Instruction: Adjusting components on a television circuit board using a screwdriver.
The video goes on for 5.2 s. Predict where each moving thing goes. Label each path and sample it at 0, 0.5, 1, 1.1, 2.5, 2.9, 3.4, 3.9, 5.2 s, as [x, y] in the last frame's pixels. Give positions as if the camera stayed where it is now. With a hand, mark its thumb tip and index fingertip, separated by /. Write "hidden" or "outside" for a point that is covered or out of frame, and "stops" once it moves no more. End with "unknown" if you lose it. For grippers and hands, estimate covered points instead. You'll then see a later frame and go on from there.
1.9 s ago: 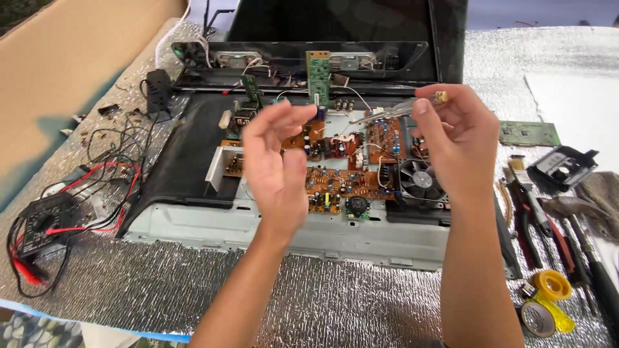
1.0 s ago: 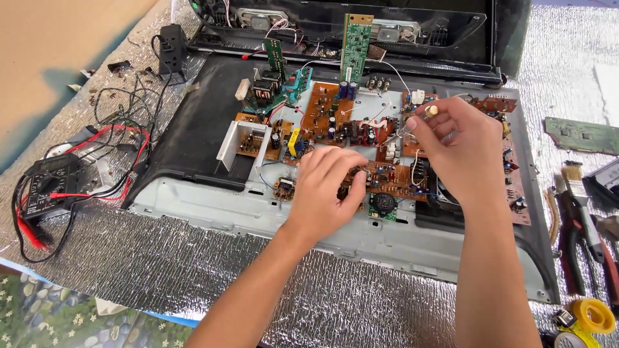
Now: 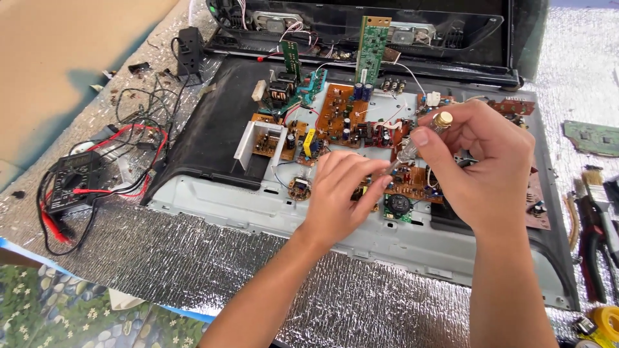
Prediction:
clear-handled tester screwdriver with brass cap: [414, 147] [405, 158] [409, 158] [407, 159] [397, 165] [399, 163] [407, 159] [412, 157] [415, 166]
right hand: [418, 126]/[426, 129] [401, 142]/[411, 142] [401, 149]/[408, 145] [399, 151]/[406, 146] [393, 165]/[404, 154] [398, 162]/[409, 154] [410, 152]/[419, 149] [413, 149]/[421, 146] [410, 160]/[418, 152]

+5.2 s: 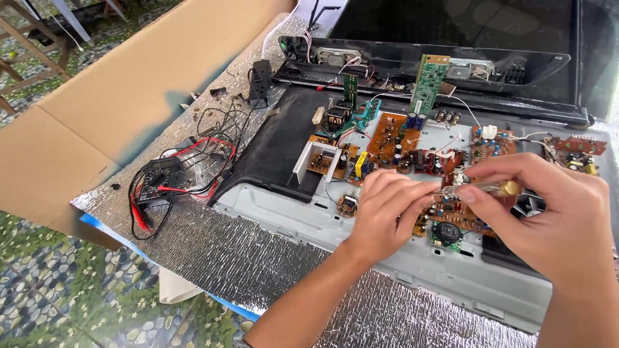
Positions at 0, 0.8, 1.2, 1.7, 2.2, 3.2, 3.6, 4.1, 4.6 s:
clear-handled tester screwdriver with brass cap: [470, 191] [472, 187] [470, 188] [473, 187] [481, 182] [493, 183] [496, 183] [499, 184] [502, 184]
right hand: [465, 186]/[474, 179] [467, 186]/[475, 177] [469, 191]/[475, 178] [471, 186]/[484, 177] [490, 173]/[501, 168] [507, 169]/[521, 162] [509, 171]/[525, 164] [514, 171]/[528, 164] [517, 171]/[535, 164]

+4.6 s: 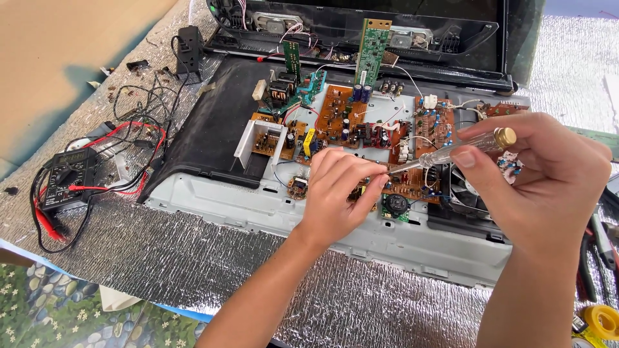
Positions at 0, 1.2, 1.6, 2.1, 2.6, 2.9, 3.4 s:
right hand: [457, 141]/[472, 132] [455, 143]/[470, 134] [454, 144]/[471, 132] [453, 147]/[470, 135] [453, 148]/[471, 135] [449, 148]/[466, 135] [439, 154]/[455, 136]

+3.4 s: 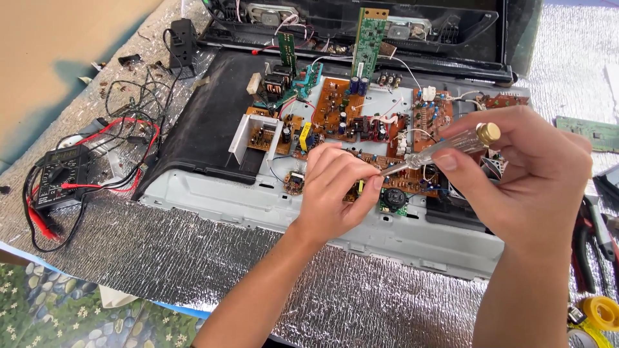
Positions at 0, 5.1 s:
clear-handled tester screwdriver with brass cap: [431, 154] [408, 262]
left hand: [380, 177]/[378, 179] [388, 199]/[390, 200]

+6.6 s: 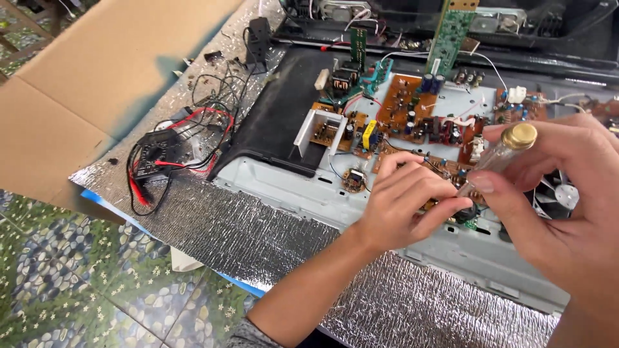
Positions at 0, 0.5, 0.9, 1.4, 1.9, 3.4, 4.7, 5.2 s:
clear-handled tester screwdriver with brass cap: [487, 166] [490, 163] [502, 170] [482, 171] [519, 169] [552, 172] [570, 171] [541, 179]
left hand: [468, 202]/[453, 198] [461, 196]/[452, 192] [460, 197]/[452, 196] [464, 199]/[450, 201] [458, 188]/[458, 184] [458, 187]/[464, 181] [462, 197]/[466, 197] [473, 204]/[464, 198]
right hand: [476, 172]/[496, 140] [478, 171]/[508, 128] [481, 171]/[497, 143] [465, 171]/[478, 164] [489, 158]/[512, 147] [512, 151]/[527, 139] [543, 140]/[546, 119] [569, 151]/[503, 172]

